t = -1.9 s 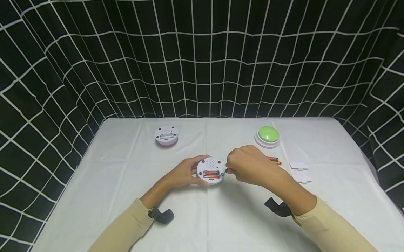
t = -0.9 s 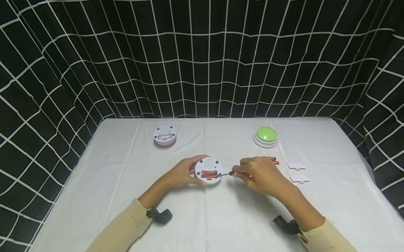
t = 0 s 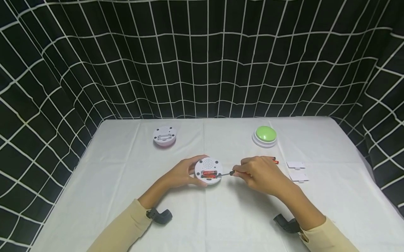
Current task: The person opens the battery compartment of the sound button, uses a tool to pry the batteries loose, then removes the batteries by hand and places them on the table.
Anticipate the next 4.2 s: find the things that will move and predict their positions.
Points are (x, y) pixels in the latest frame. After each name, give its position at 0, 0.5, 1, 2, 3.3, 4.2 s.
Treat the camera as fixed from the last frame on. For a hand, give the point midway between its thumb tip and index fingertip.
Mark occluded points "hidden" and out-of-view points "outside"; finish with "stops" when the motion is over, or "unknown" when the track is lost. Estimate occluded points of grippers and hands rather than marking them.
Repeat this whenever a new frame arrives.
yellow-handled screwdriver: (236, 173) (233, 179) (221, 193) (217, 198) (215, 201) (215, 202)
right hand: (240, 170) (236, 173) (228, 187) (227, 194) (228, 195) (228, 190)

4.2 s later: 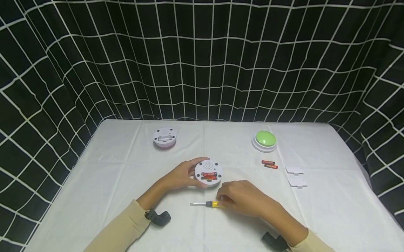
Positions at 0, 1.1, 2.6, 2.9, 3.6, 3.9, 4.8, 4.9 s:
red and black battery: (210, 174) (210, 174) (209, 174) (210, 174) (222, 168) (236, 167) (260, 167) (262, 167)
right hand: (227, 193) (228, 187) (224, 170) (223, 170) (236, 166) (248, 165) (269, 166) (271, 166)

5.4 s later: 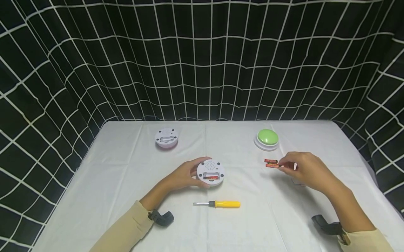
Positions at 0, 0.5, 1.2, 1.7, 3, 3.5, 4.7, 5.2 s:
right hand: (281, 165) (283, 166) (281, 167) (282, 167) (281, 167) (277, 170) (237, 171) (225, 172)

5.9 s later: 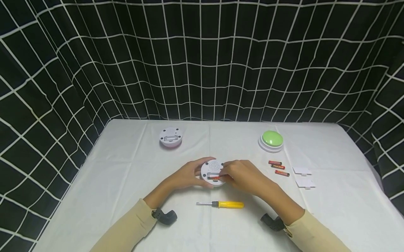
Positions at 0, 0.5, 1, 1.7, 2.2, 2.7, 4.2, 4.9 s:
red and black battery: (215, 178) (217, 178) (223, 178) (237, 178) (247, 179) (255, 180) (281, 183) (284, 181)
right hand: (228, 174) (230, 173) (237, 174) (248, 175) (257, 176) (266, 178) (290, 178) (292, 177)

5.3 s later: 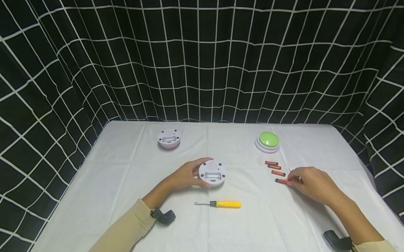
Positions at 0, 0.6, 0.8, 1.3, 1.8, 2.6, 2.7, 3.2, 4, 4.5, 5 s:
white round sound button: (212, 173) (212, 173) (212, 173) (212, 173) (212, 173) (212, 172) (212, 172) (215, 162) (214, 142) (211, 143) (210, 143)
left hand: (219, 168) (220, 167) (219, 168) (219, 168) (219, 167) (219, 167) (218, 167) (220, 158) (219, 141) (216, 140) (216, 138)
right hand: (289, 177) (288, 178) (288, 177) (267, 172) (240, 166) (224, 169) (224, 168) (227, 158) (227, 141) stops

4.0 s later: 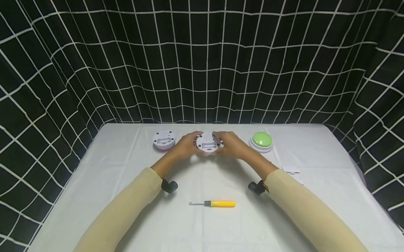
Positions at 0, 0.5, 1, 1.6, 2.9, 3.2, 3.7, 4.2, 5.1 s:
green-topped sound button: (261, 141) (261, 141) (261, 141) hidden (261, 141) (261, 141) (260, 142) (260, 142) (246, 149)
left hand: (214, 141) (211, 141) (211, 139) (228, 130) (258, 139) (262, 142) (261, 143) (260, 141) (247, 144)
right hand: (221, 141) (218, 142) (219, 141) (237, 134) (266, 137) (266, 137) (265, 139) (264, 139) (252, 144)

